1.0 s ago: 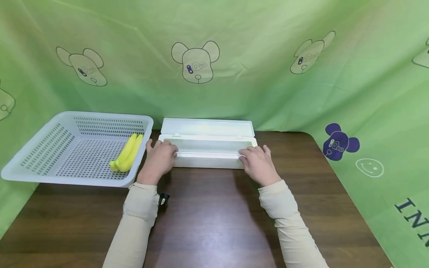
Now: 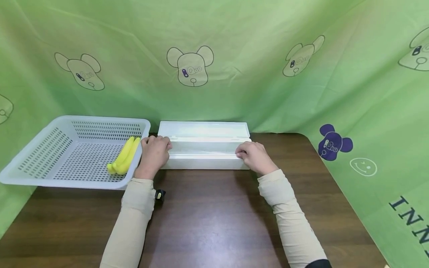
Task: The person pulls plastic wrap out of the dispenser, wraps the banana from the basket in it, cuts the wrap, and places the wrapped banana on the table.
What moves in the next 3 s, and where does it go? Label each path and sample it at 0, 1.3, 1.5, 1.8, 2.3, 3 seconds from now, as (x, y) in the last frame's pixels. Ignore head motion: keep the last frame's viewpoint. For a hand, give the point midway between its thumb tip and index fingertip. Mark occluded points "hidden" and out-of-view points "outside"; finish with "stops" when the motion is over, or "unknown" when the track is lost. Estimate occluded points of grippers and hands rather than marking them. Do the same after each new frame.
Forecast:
clear plastic wrap sheet: (204, 151) (204, 142) (205, 140) (205, 136) (205, 132) (206, 124)
left hand: (181, 148) (178, 137) (178, 134) (177, 129) (175, 121) (175, 105)
right hand: (249, 154) (256, 137) (256, 134) (258, 128) (260, 121) (264, 108)

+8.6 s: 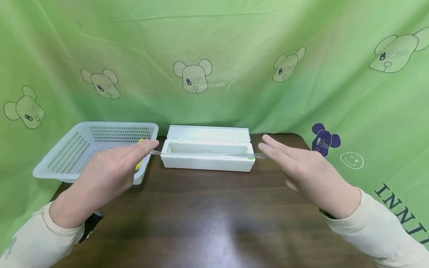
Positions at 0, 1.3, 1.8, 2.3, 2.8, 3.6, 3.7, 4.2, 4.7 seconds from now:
yellow banana bunch: (139, 164) (139, 164) (139, 164) (139, 164) (139, 164) (139, 164) (139, 164) (139, 164) (146, 150)
clear plastic wrap sheet: (208, 155) (203, 202) (205, 203) (207, 196) stops
left hand: (155, 149) (158, 232) (169, 236) (179, 221) (184, 220) (178, 217) (175, 214) (146, 159) (143, 164)
right hand: (287, 152) (260, 238) (259, 239) (252, 222) (244, 220) (261, 207) (262, 193) (255, 148) (254, 144)

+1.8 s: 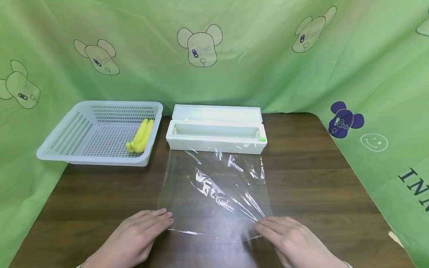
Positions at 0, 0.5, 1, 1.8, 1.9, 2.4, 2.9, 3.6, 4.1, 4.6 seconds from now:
yellow banana bunch: (141, 136) (141, 136) (141, 136) (141, 136) (141, 136) (141, 136) (148, 134) (133, 137) (131, 124) (133, 123)
left hand: (177, 226) (187, 208) (192, 207) (186, 204) (182, 201) (151, 143) (147, 148) (127, 125) (119, 116) (118, 112)
right hand: (275, 231) (265, 211) (255, 208) (274, 196) (276, 181) (268, 131) (267, 127) (265, 123) stops

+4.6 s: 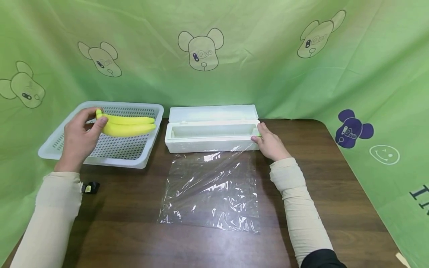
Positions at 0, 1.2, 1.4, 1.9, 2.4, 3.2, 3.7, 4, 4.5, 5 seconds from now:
yellow banana bunch: (127, 126) (183, 150) (196, 159) (213, 179) stops
clear plastic wrap sheet: (210, 191) (210, 191) (210, 191) (210, 191) (210, 191) (210, 191) (211, 192) (211, 193) (212, 188) (213, 173)
left hand: (117, 114) (174, 140) (186, 150) (204, 171) (206, 172) (192, 172) (185, 222) (183, 221) (180, 217) (180, 193)

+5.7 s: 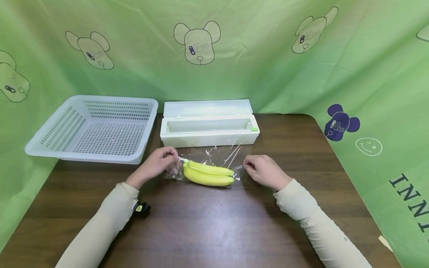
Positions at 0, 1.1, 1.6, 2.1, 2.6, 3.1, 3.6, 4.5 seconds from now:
yellow banana bunch: (208, 174) (208, 174) (208, 174) (210, 169) (210, 169) (207, 169) (208, 171) (207, 159)
clear plastic wrap sheet: (210, 165) (211, 162) (211, 162) (213, 161) (213, 159) (211, 158) (210, 158) (209, 154)
left hand: (188, 159) (191, 153) (190, 150) (201, 170) (207, 162) (202, 160) (200, 160) (200, 151)
right hand: (257, 167) (257, 167) (262, 159) (241, 177) (236, 172) (235, 168) (236, 168) (238, 151)

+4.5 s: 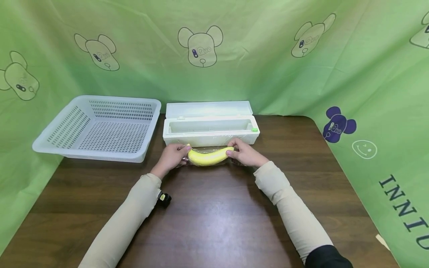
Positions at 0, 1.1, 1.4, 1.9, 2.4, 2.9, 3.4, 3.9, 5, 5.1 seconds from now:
yellow banana bunch: (209, 157) (216, 149) (228, 145) stops
clear plastic wrap sheet: (210, 153) (210, 149) (237, 152) stops
small green slide cutter: (255, 130) (255, 130) (255, 130) (255, 130) (254, 131) (256, 132) (254, 131) (253, 132) (237, 132) (235, 132)
left hand: (201, 150) (198, 145) (196, 136) (247, 125) (265, 132) (265, 132) (261, 132) (259, 133) (245, 134) (243, 134)
right hand: (239, 151) (243, 146) (259, 137) (261, 127) stops

